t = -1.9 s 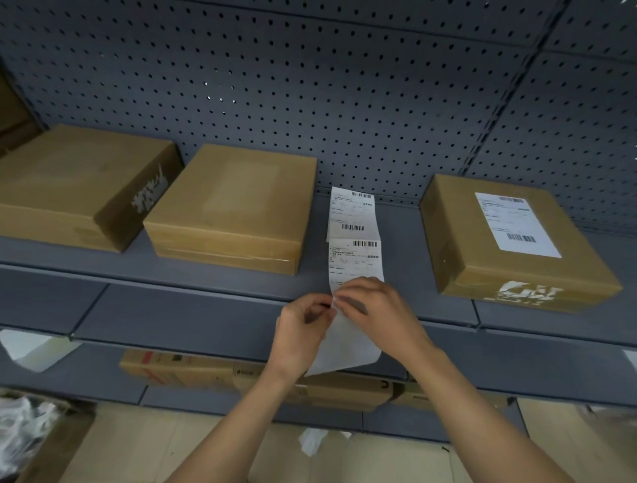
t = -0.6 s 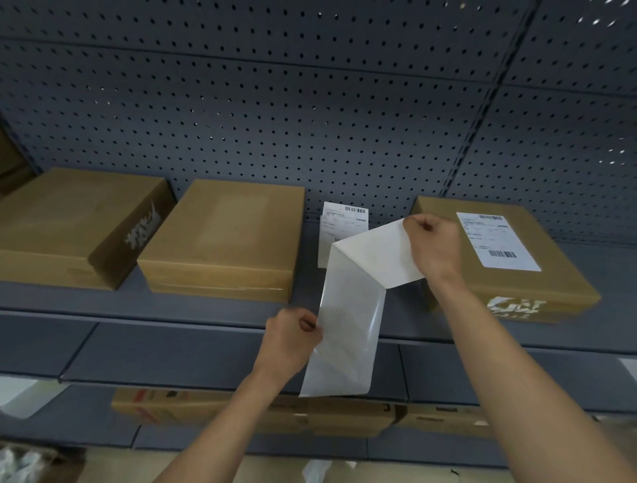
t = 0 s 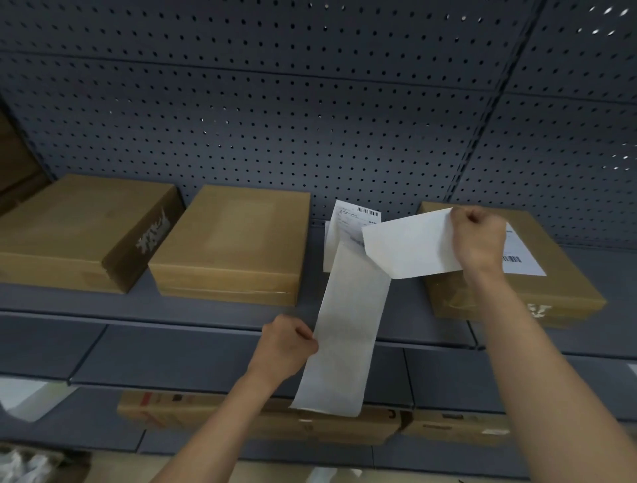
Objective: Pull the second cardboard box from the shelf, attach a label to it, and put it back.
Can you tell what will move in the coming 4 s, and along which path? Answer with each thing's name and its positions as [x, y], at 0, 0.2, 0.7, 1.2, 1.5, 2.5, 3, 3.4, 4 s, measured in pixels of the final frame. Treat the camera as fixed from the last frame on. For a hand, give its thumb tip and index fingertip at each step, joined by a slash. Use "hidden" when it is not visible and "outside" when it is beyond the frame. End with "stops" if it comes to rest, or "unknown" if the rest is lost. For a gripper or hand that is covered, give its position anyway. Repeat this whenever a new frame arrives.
white shipping label: [413, 245] [422, 236] [376, 221] [263, 224] [232, 229] [235, 201] [238, 208] [241, 212] [241, 212]
white shipping label: [355, 221] [353, 226] [349, 238] stops
strip of labels on backing paper: [346, 317] [344, 318] [329, 309] stops
left hand: [312, 340]/[312, 348] [311, 344]/[312, 351] [315, 292]/[324, 293] [243, 227]/[261, 235] [199, 235]/[216, 229] [209, 204]/[223, 196] [208, 209]/[202, 173] [217, 218]/[207, 174] [220, 231]/[213, 175]
right hand: [459, 212]/[450, 227] [472, 205]/[460, 212] [420, 198]/[409, 199] [268, 250]/[265, 248] [200, 284]/[217, 259] [260, 199]/[255, 203] [249, 214]/[257, 217] [250, 214]/[261, 216] [252, 219]/[262, 218]

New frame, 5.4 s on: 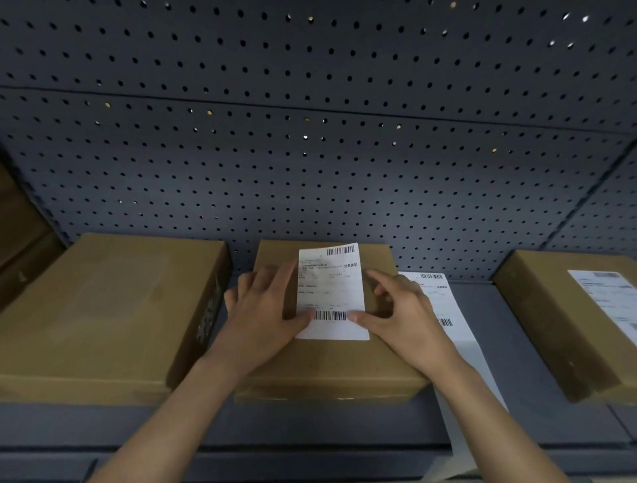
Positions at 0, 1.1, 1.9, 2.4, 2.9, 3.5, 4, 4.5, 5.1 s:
brown cardboard box: [328, 344] [328, 344] [328, 344] [328, 344] [328, 344] [328, 344] [328, 344] [318, 325] [402, 360]
left hand: [314, 305]/[295, 247] [288, 250]/[278, 220] [277, 274]/[262, 257] [277, 274]/[262, 257] [268, 276]/[251, 258] [268, 274]/[249, 255] [267, 273]/[242, 254] [256, 335]/[247, 305] [312, 350]/[319, 308]
right hand: [349, 311]/[368, 265] [352, 257]/[358, 242] [318, 305]/[323, 249] [309, 375]/[296, 292] [287, 353]/[281, 278] [289, 294]/[291, 242] [325, 272]/[344, 237] [398, 332]/[393, 319] [504, 386]/[508, 353]

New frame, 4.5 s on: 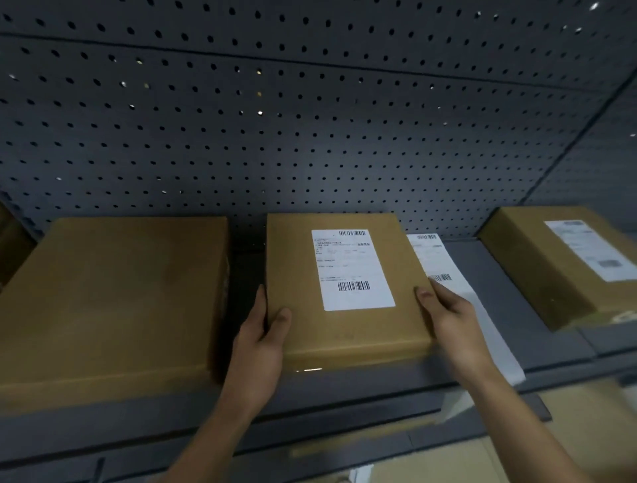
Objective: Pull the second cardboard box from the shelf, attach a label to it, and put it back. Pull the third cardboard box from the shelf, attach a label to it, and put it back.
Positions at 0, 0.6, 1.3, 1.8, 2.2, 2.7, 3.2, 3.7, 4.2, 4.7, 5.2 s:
brown cardboard box: [344, 291] [431, 296] outside outside [627, 232] [597, 234] [589, 234] [583, 225] stops
left hand: [285, 307]/[266, 279] [361, 313]/[360, 272] outside outside outside/[636, 221] outside/[624, 226] outside/[621, 228] [636, 228]/[581, 210] [618, 314]/[546, 294] outside outside
right hand: [418, 288]/[410, 278] [530, 321]/[533, 293] outside outside outside outside outside outside outside/[636, 230] [437, 359]/[400, 334] [263, 358]/[240, 332]

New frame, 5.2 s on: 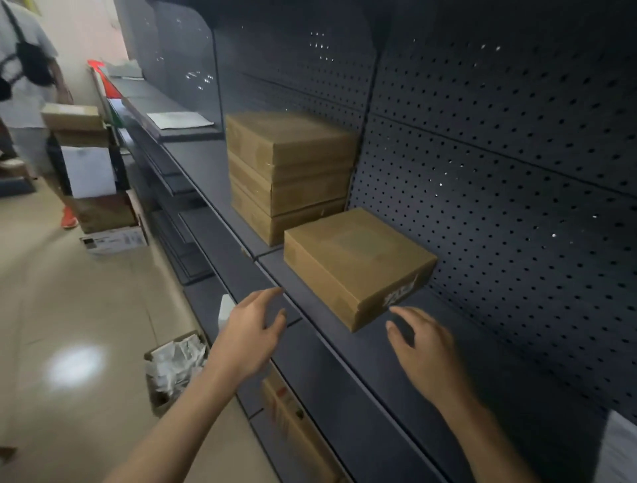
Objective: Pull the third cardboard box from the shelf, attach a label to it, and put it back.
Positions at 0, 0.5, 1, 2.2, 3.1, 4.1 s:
brown cardboard box: [358, 265] [358, 265] [348, 256] [445, 325] [463, 343] [463, 341]
strip of labels on backing paper: [617, 463] [617, 463] [617, 463] [617, 463] [617, 463] outside
left hand: [284, 305]/[282, 285] [306, 233]/[305, 218] [318, 230]/[323, 220] [397, 292]/[404, 289] [417, 311]/[413, 282] [615, 441]/outside
right hand: [388, 321]/[389, 304] [393, 259]/[402, 248] [379, 268]/[393, 265] [511, 376]/[513, 367] [536, 390]/[546, 395] outside

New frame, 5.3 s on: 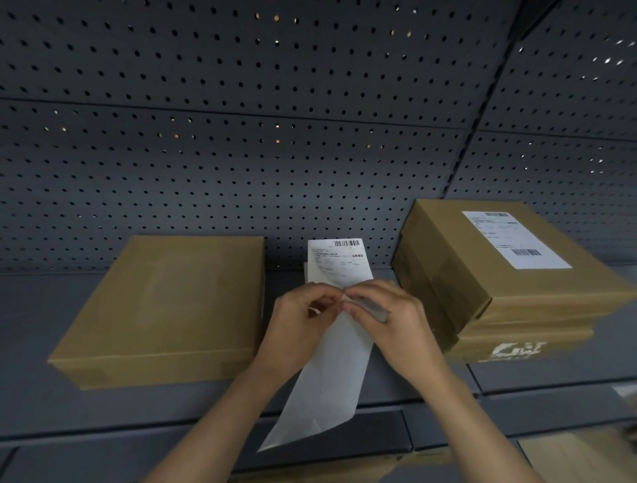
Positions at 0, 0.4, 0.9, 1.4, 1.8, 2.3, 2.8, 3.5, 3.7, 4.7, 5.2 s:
white shipping label: [339, 264] [341, 267] [363, 270] [377, 251] [399, 214] [320, 219] [192, 249] [146, 271] [149, 273] [171, 268] [168, 275]
strip of labels on backing paper: [333, 359] [336, 356] [338, 356] [330, 359] [332, 357] [341, 336] stops
left hand: [340, 304]/[347, 297] [336, 307]/[342, 299] [317, 313]/[328, 281] [306, 332]/[317, 313] [310, 341]/[311, 333] [284, 283]/[291, 302] [179, 266]/[200, 262] [102, 276]/[123, 266] [108, 276]/[129, 268] [131, 284]/[132, 259] [139, 305]/[136, 260]
right hand: [345, 306]/[344, 294] [363, 292]/[356, 290] [391, 249]/[385, 251] [415, 220]/[405, 220] [450, 194]/[441, 191] [383, 207]/[374, 209] [204, 290]/[205, 290] [179, 270]/[179, 274] [179, 269]/[175, 275] [192, 278]/[202, 271] [193, 295]/[201, 277]

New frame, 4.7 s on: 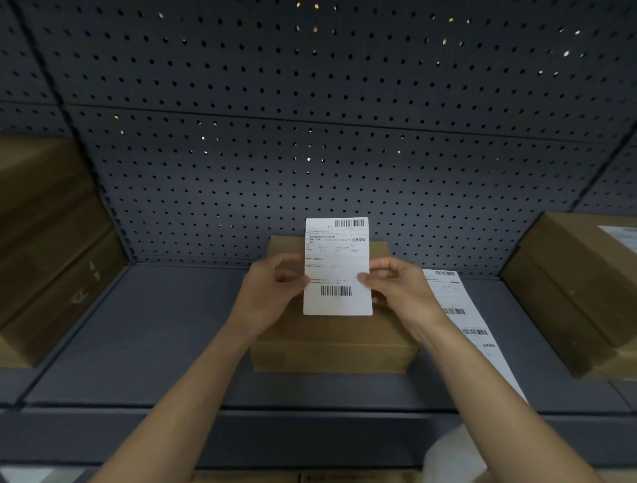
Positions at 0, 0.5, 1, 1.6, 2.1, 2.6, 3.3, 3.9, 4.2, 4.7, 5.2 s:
white shipping label: [337, 266] [333, 272] [332, 274] [331, 274] [331, 284] stops
left hand: [308, 278]/[304, 257] [311, 298]/[306, 257] [311, 305]/[308, 260] [305, 296]/[307, 263] [308, 296]/[301, 264] [312, 276]/[292, 257] [305, 248]/[292, 257] [293, 264]/[278, 241] [294, 281]/[277, 275] [287, 281]/[281, 270] [282, 279]/[281, 271]
right hand: [359, 277]/[363, 271] [354, 292]/[358, 276] [355, 296]/[359, 281] [353, 295]/[358, 276] [352, 296]/[363, 265] [348, 274]/[365, 259] [347, 249]/[361, 255] [351, 263]/[354, 256] [331, 347]/[319, 296] [320, 286]/[324, 249] [313, 302]/[318, 256]

